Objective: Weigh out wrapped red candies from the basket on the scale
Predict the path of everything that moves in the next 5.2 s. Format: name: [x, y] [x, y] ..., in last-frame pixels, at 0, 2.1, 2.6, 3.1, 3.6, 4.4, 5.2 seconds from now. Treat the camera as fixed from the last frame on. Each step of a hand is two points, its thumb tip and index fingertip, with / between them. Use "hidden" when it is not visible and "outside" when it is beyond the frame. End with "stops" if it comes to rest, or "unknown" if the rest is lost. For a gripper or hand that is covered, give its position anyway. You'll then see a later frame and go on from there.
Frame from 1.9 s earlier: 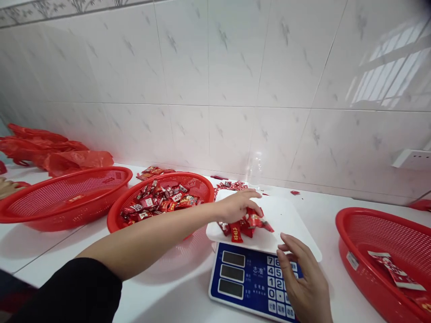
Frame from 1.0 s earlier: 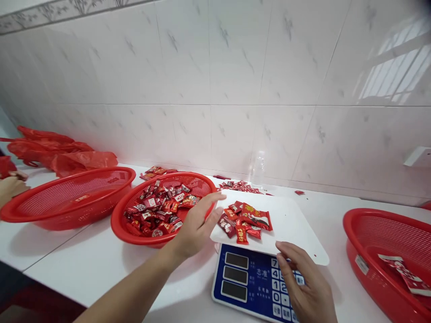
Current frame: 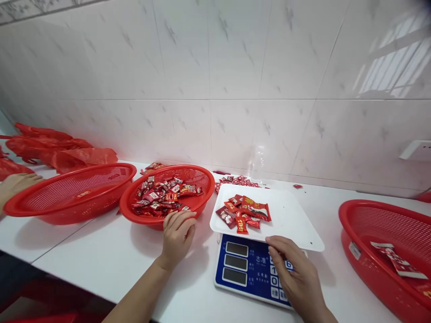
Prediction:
left hand: [192, 224]/[197, 227] [207, 231]/[203, 237] [257, 245]/[239, 238] [244, 239]/[236, 230] [241, 245]/[239, 242] [247, 238]/[256, 199] [247, 241]/[249, 180]

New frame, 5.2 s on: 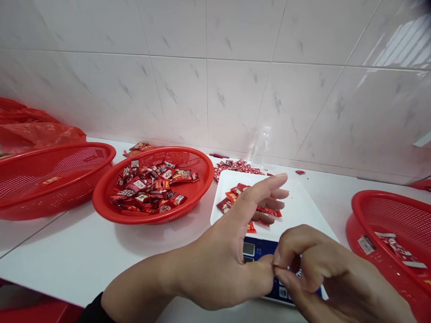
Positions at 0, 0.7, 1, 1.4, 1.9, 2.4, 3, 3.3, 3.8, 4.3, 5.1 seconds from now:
handful of red wrapped candies: [241, 199] [241, 199] [241, 199] [241, 199] [241, 199] [241, 199] [238, 202] [248, 199] [362, 190] hidden hidden
small bunch of red wrapped candies: hidden hidden hidden hidden hidden hidden hidden hidden [228, 226] [228, 226] [240, 212]
left hand: [273, 270]/[283, 181] [275, 275]/[293, 187] [276, 273]/[298, 188] [276, 275]/[301, 189] [295, 282]/[297, 234] [300, 293]/[267, 267] [143, 153]/[169, 151] [142, 165]/[169, 160] [124, 169]/[147, 161] [140, 176]/[164, 170] unknown
right hand: [282, 268]/[312, 292] [288, 271]/[311, 295] [288, 270]/[310, 297] [291, 274]/[309, 300] [297, 273]/[313, 288] [291, 287]/[305, 285] [234, 220]/[232, 195] [251, 199]/[242, 196] [349, 184]/[344, 180] [288, 209]/[288, 188] [242, 201]/[244, 195]

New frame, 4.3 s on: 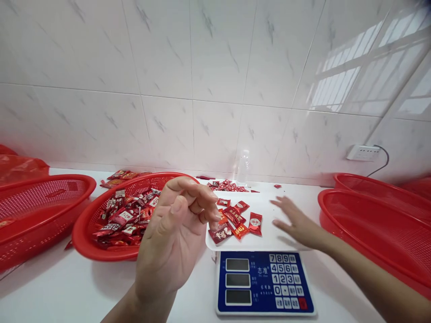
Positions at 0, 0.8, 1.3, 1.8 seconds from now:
small bunch of red wrapped candies: [237, 222] [240, 216] [327, 194] hidden
left hand: [182, 196]/[197, 191] [175, 207]/[190, 198] [187, 208]/[198, 200] [190, 206]/[202, 199]
right hand: [275, 220]/[272, 202] [236, 219]/[236, 213] [317, 196]/[320, 193] [306, 210]/[306, 199]

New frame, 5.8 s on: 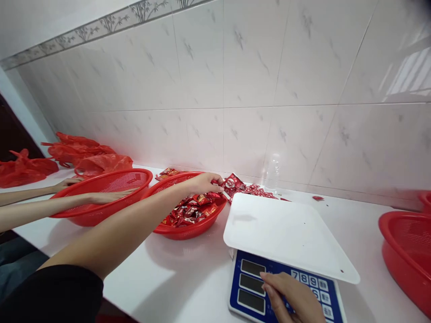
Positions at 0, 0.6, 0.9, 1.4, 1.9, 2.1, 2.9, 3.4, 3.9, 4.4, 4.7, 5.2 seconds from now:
bunch of red candy packets: [231, 186] [255, 211] [258, 221] [263, 227] [260, 229] [257, 226] [257, 228] [257, 228] [257, 228] [257, 228] [259, 228] [262, 230]
red wrapped candy: hidden hidden hidden hidden hidden hidden hidden hidden [207, 199] [241, 199] hidden hidden
left hand: [224, 191]/[222, 191] [249, 206]/[256, 200] [250, 209]/[258, 203] [271, 221]/[269, 208] [277, 214]/[278, 217] [263, 207]/[265, 204] [205, 220]/[204, 216] [202, 225]/[205, 220] [204, 206]/[208, 200] [242, 196]/[240, 195] [270, 215]/[269, 207] [280, 224]/[276, 216]

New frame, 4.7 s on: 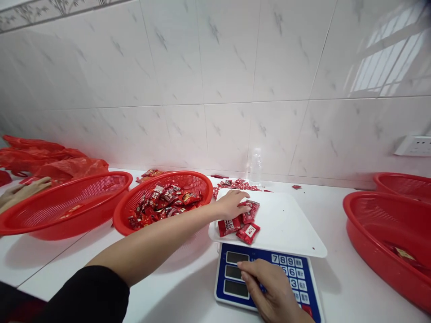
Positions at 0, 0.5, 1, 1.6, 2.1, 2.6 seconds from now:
bunch of red candy packets: [241, 222] [244, 224] [245, 222] [247, 221] [243, 213] [243, 213]
left hand: [252, 209]/[251, 201] [261, 216]/[257, 209] [258, 235]/[256, 212] [262, 235]/[254, 210] [250, 210]/[247, 199] [250, 225]/[249, 208]

